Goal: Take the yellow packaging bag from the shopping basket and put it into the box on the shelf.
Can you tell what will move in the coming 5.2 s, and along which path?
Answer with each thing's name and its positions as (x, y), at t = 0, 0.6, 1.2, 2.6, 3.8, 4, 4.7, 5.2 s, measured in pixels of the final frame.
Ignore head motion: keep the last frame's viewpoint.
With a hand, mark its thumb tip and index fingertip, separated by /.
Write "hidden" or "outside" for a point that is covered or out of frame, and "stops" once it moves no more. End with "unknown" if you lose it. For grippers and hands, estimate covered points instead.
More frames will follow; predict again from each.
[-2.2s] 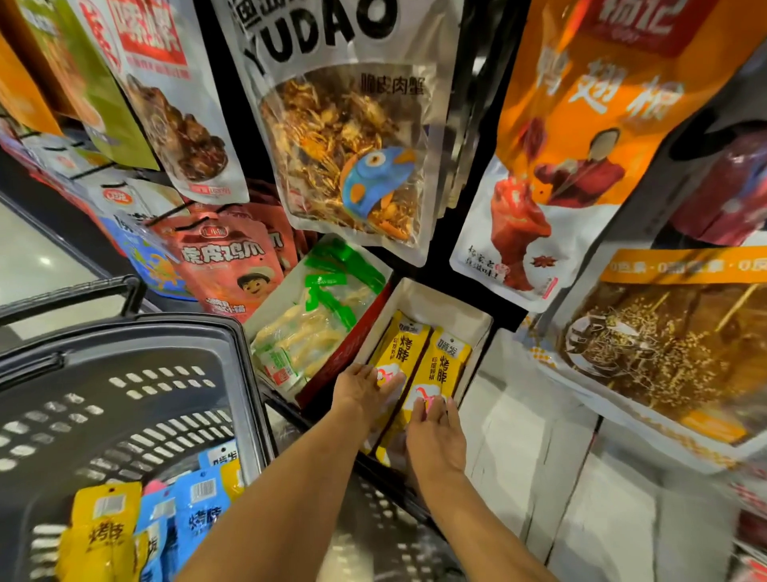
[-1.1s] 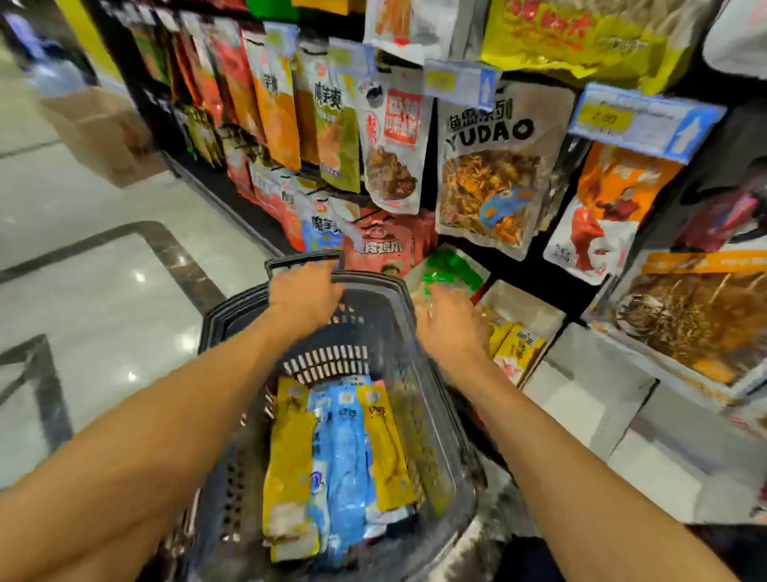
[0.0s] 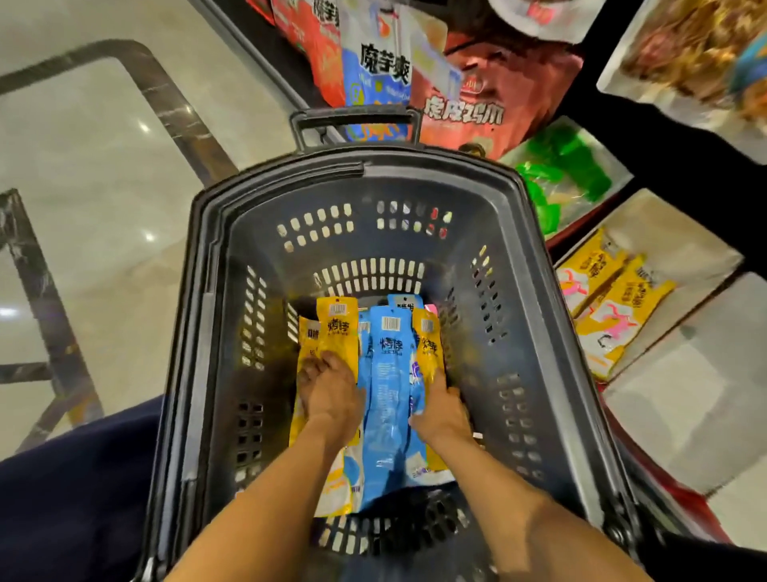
yellow snack packet: (339, 396) (339, 404) (334, 372) (600, 283) (593, 277) (596, 273) (599, 281) (599, 281)
yellow snack packet: (430, 378) (405, 381) (410, 369) (645, 317) (632, 312) (631, 312) (625, 319) (625, 319)
left hand: (356, 387)/(316, 353) (339, 394)/(341, 379) (350, 387)/(333, 388) (611, 264)/(606, 262) (547, 299)/(581, 272) (548, 312)/(583, 270) (590, 234)/(580, 191) (328, 372)/(310, 347)
right hand: (417, 416)/(438, 368) (390, 402)/(401, 405) (395, 398)/(421, 376) (638, 322)/(650, 337) (633, 345)/(631, 298) (628, 346)/(629, 298) (680, 280)/(709, 245) (422, 359)/(435, 311)

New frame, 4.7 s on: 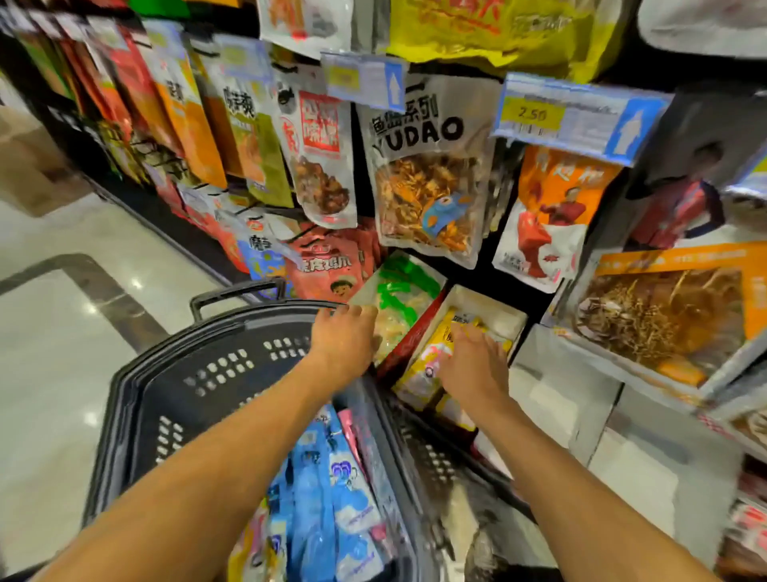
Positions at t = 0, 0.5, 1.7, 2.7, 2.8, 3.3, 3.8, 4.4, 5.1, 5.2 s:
yellow snack packet: (249, 546) (249, 546) (221, 448) (205, 450) (195, 451) (266, 387) (440, 347) (438, 355) (443, 356) (444, 358)
yellow snack packet: hidden hidden (246, 568) (280, 494) (286, 466) (399, 382) (481, 374) stops
left hand: (379, 335)/(371, 310) (224, 489)/(210, 473) (232, 451)/(220, 463) (217, 457)/(215, 459) (214, 450)/(208, 450) (289, 379)/(272, 367) (443, 355)/(443, 339) (434, 353)/(437, 337) (429, 370)/(448, 341) (434, 368)/(454, 347)
right hand: (441, 349)/(456, 323) (292, 454)/(301, 414) (247, 545)/(255, 546) (266, 501)/(286, 494) (263, 482)/(284, 472) (375, 387)/(393, 372) (468, 371)/(497, 375) (471, 390)/(487, 359) (470, 400)/(473, 358) (469, 399)/(472, 358)

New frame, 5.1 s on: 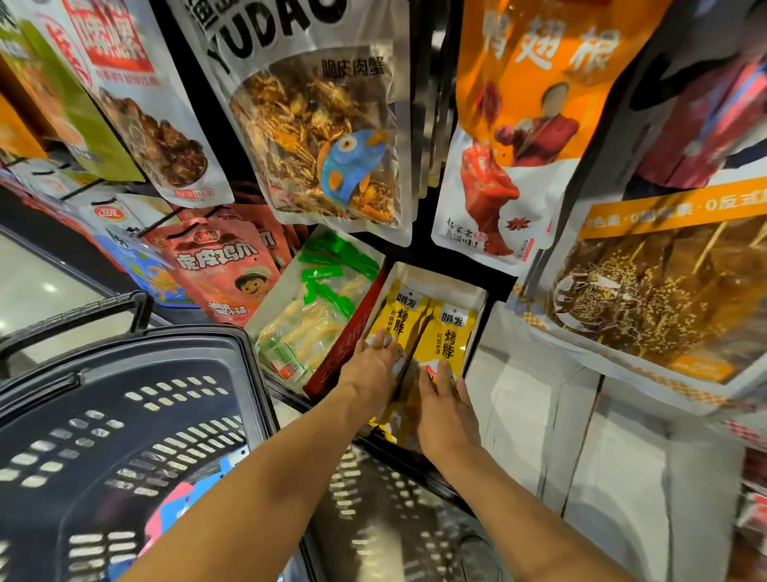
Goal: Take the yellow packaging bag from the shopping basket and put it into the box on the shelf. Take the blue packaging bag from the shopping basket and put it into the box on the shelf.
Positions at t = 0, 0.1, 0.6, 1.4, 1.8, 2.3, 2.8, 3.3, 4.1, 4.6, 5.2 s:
blue snack packet: outside outside outside outside outside outside outside outside (515, 455) (498, 422) (485, 413)
blue snack packet: (285, 520) (285, 520) (285, 520) (285, 520) (285, 520) (285, 520) (272, 563) (167, 514) (559, 475) (533, 430) (530, 435)
left hand: (376, 374)/(397, 333) (381, 372)/(404, 340) (359, 372)/(396, 332) outside outside outside outside outside (523, 464)/(516, 390) (490, 443)/(488, 418) (476, 458)/(493, 432)
right hand: (429, 408)/(427, 354) (427, 407)/(427, 354) (411, 397)/(424, 358) (182, 459)/(197, 410) outside/(214, 580) outside/(244, 554) outside/(260, 564) outside/(119, 576) (550, 488)/(581, 452) (525, 451)/(539, 420) (523, 482)/(524, 428)

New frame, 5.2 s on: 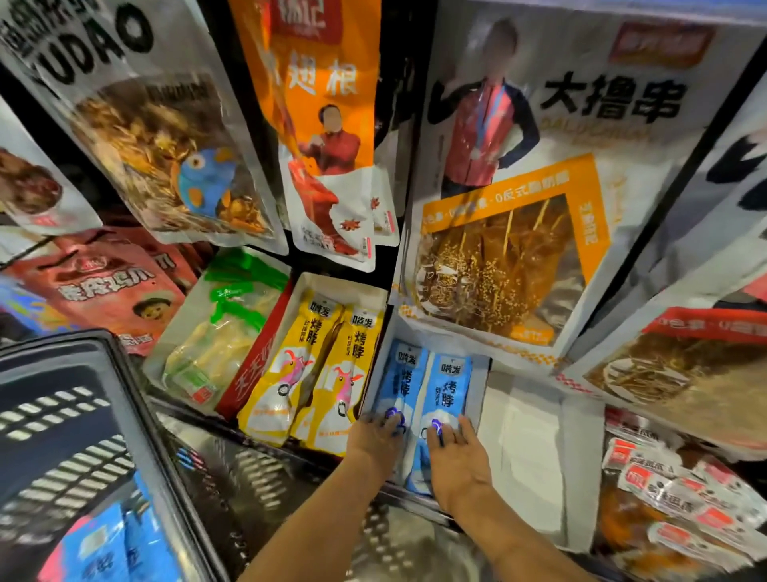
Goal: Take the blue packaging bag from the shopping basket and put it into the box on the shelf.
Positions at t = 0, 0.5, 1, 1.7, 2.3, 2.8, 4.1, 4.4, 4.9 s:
blue snack packet: (397, 406) (396, 404) (384, 422) (384, 422) (384, 422) (384, 422) hidden hidden hidden
blue snack packet: hidden hidden hidden outside outside outside (341, 466) (393, 434) (403, 407)
blue snack packet: hidden hidden hidden outside (181, 549) (196, 562) (422, 457) (444, 458) (444, 418)
left hand: (390, 450)/(407, 423) (390, 453)/(402, 422) (241, 385)/(255, 338) outside outside outside (355, 476)/(335, 444) (392, 440)/(371, 398) (388, 426)/(387, 374)
right hand: (434, 465)/(433, 415) (431, 448)/(430, 407) (345, 391)/(360, 359) outside/(145, 563) (172, 571)/(185, 532) outside/(213, 548) (397, 484)/(414, 462) (425, 480)/(434, 457) (429, 428)/(439, 394)

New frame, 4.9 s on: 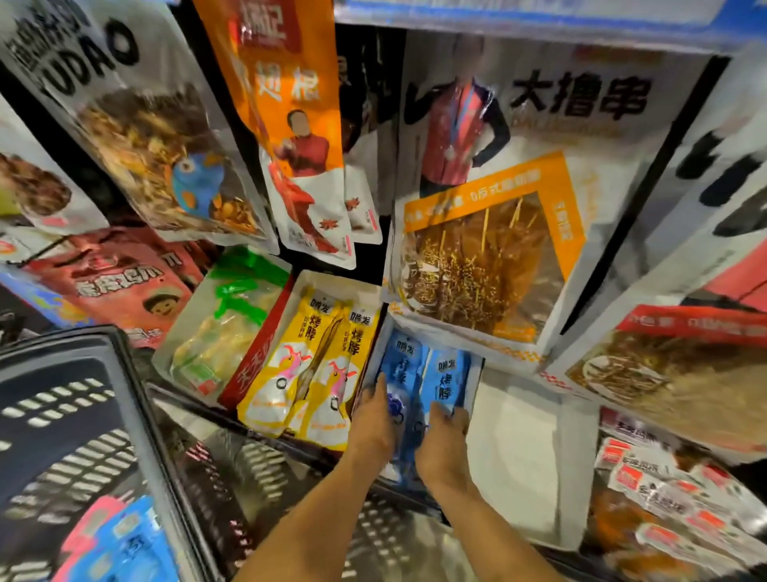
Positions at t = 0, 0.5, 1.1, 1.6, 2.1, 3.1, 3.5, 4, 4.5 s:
blue snack packet: hidden hidden hidden outside outside outside outside outside (139, 468)
blue snack packet: hidden hidden hidden outside (188, 573) outside (224, 581) (156, 565) (252, 445)
left hand: (382, 420)/(382, 370) (377, 448)/(392, 402) (281, 382)/(287, 359) outside outside outside outside outside (93, 524)/(77, 512)
right hand: (422, 424)/(433, 390) (424, 440)/(428, 407) (369, 388)/(370, 370) (41, 580)/(62, 552) outside/(192, 563) outside/(204, 574) outside/(217, 567) outside/(123, 577) (182, 480)/(233, 422)

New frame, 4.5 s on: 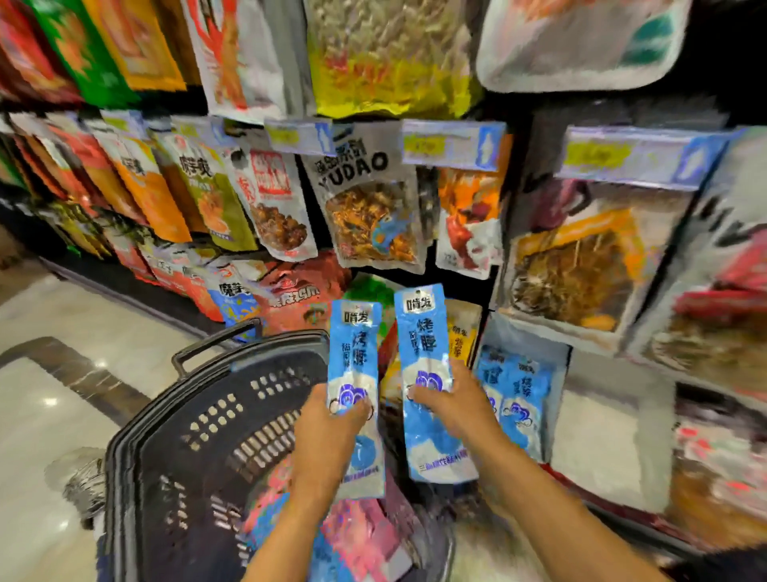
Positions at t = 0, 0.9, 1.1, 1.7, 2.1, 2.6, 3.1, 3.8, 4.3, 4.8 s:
blue snack packet: (354, 398) (491, 401) (487, 402) (482, 397) (499, 394) stops
blue snack packet: (429, 384) (526, 412) (525, 414) (521, 413) (533, 402) stops
blue snack packet: hidden hidden hidden hidden hidden (306, 568) (306, 568) (300, 561) (317, 573) (321, 577)
blue snack packet: hidden hidden hidden hidden hidden (327, 544) (327, 544) (334, 507) (347, 517) (357, 512)
left hand: (365, 405)/(356, 398) (499, 404)/(494, 371) (497, 418)/(508, 393) (484, 415)/(495, 382) (490, 393)/(493, 366) (266, 433)/(262, 423) (274, 551)/(270, 550) (284, 551)/(276, 539) (338, 548)/(284, 559) (315, 559)/(313, 543)
right hand: (408, 387)/(427, 362) (522, 422)/(543, 391) (513, 426)/(522, 397) (517, 436)/(517, 405) (521, 412)/(522, 392) (393, 372)/(395, 350) (327, 511)/(328, 488) (335, 515)/(334, 498) (350, 532)/(354, 512) (355, 525)/(363, 507)

